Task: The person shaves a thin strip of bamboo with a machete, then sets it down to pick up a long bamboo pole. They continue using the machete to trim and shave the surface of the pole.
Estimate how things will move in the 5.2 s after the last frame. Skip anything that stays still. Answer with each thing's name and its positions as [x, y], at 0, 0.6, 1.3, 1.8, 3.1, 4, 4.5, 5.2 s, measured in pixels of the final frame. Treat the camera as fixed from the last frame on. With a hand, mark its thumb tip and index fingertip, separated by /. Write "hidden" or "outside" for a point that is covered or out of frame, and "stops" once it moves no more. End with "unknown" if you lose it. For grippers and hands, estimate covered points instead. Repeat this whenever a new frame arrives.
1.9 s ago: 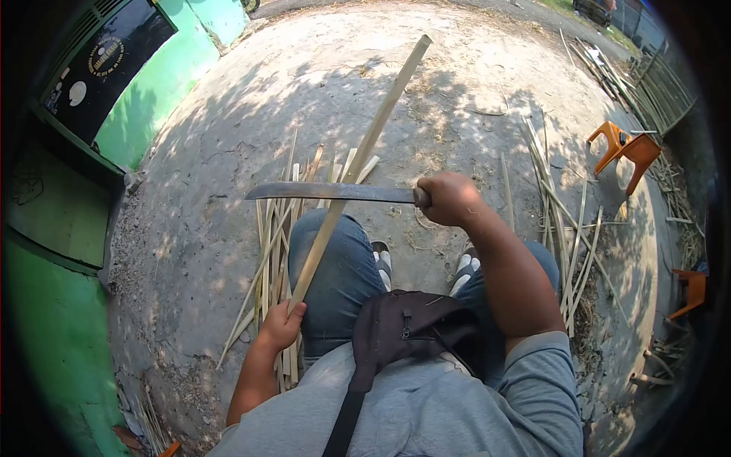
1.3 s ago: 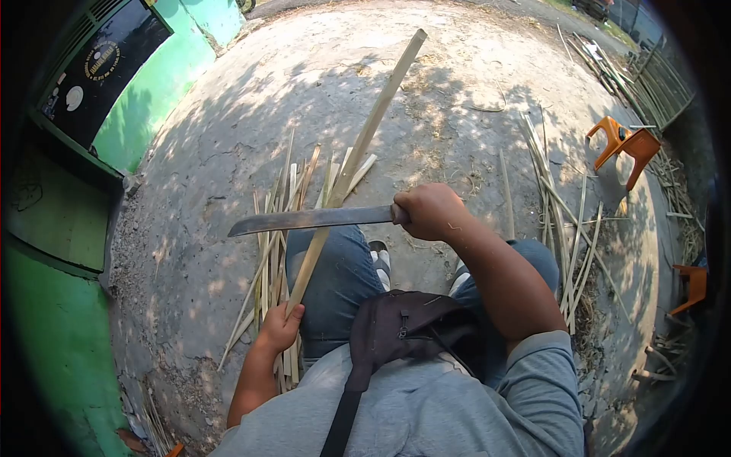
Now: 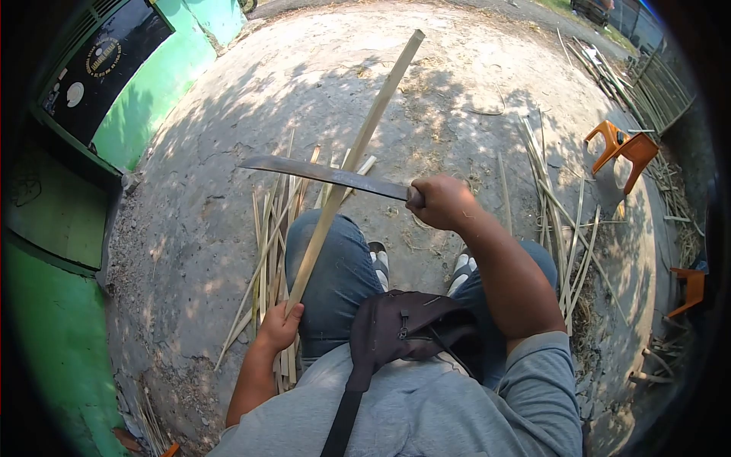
machete: [336, 176] [344, 192] [341, 184] [337, 187] [364, 151] [341, 177] [360, 151] [353, 166]
right hand: [416, 203]/[420, 201] [422, 199]/[424, 198] [419, 201]/[424, 200] [417, 204]/[419, 202] [432, 181]/[437, 185] [418, 203]/[420, 201] [427, 187]/[431, 188] [429, 190]/[430, 191]

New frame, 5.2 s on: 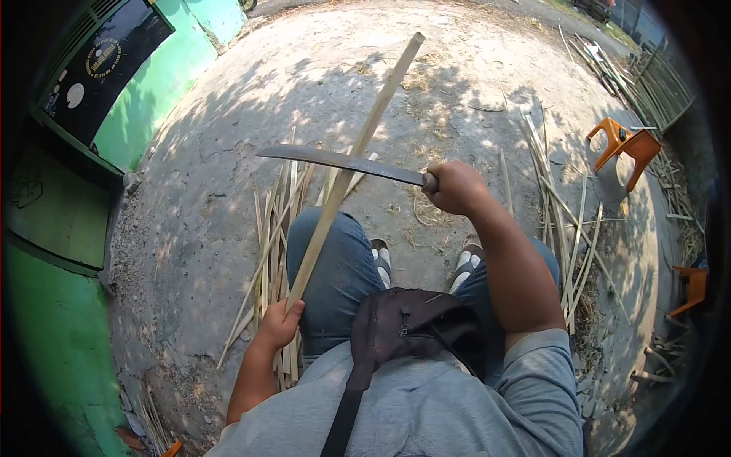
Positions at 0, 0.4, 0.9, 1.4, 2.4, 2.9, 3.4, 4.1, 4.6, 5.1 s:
machete: [354, 163] [342, 165] [357, 161] [336, 182] [340, 193] [328, 203] [345, 183] [361, 152] [330, 210] [343, 178]
right hand: [431, 187]/[431, 188] [414, 202]/[417, 198] [429, 190]/[432, 187] [414, 203]/[418, 200] [420, 198]/[422, 197] [409, 212]/[411, 209] [425, 196]/[426, 195] [431, 184]/[434, 183] [411, 211]/[411, 208] [422, 199]/[424, 199]

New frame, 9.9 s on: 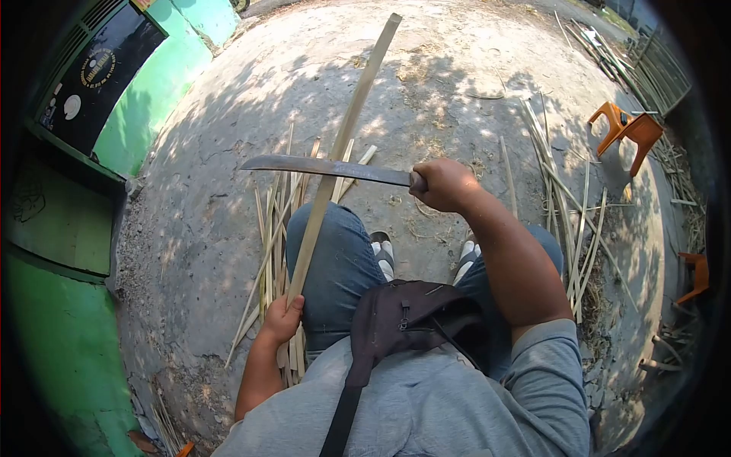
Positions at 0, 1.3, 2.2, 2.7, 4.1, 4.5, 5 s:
machete: [339, 168] [337, 168] [337, 168] [342, 160] [330, 198] [356, 138] [334, 173]
long flat bamboo strip: [337, 154] [337, 154] [337, 155] [340, 159] stops
right hand: [417, 189]/[420, 186] [416, 188]/[421, 186] [418, 186]/[420, 185] [423, 180]/[421, 180] [409, 203]/[411, 198] [422, 173]/[427, 174] [416, 186]/[418, 185]

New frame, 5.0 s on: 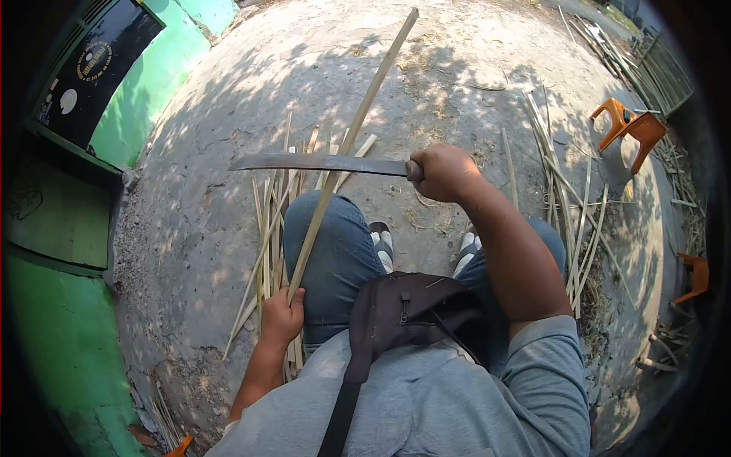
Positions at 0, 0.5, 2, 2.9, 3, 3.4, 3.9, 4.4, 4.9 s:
machete: [332, 162] [324, 178] [328, 169] [328, 172] [325, 179] [333, 166] [324, 191] [332, 197] [332, 188]
right hand: [418, 176]/[419, 176] [409, 191]/[411, 187] [410, 192]/[415, 187] [412, 184]/[412, 182] [409, 189]/[411, 187] [416, 178]/[419, 176] [409, 195]/[409, 194] [417, 189]/[419, 187] [413, 185]/[417, 187]

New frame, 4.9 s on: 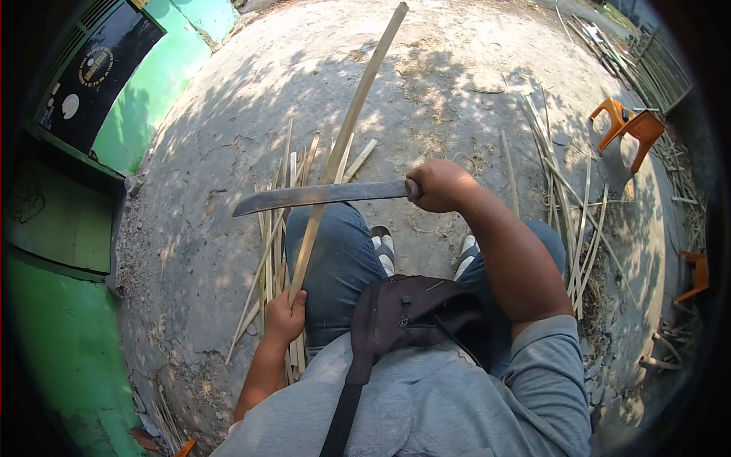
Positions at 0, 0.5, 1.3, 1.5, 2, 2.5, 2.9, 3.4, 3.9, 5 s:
machete: [332, 193] [332, 193] [329, 194] [329, 194] [328, 208] [324, 217] [339, 174] [327, 210] [333, 181] [331, 182]
right hand: [413, 189]/[416, 191] [413, 188]/[417, 191] [410, 190]/[413, 192] [412, 191]/[412, 192] [412, 197]/[411, 195] [406, 207]/[407, 206] [419, 185]/[420, 185] [410, 204]/[408, 198] [414, 188]/[417, 190] [412, 193]/[414, 190]

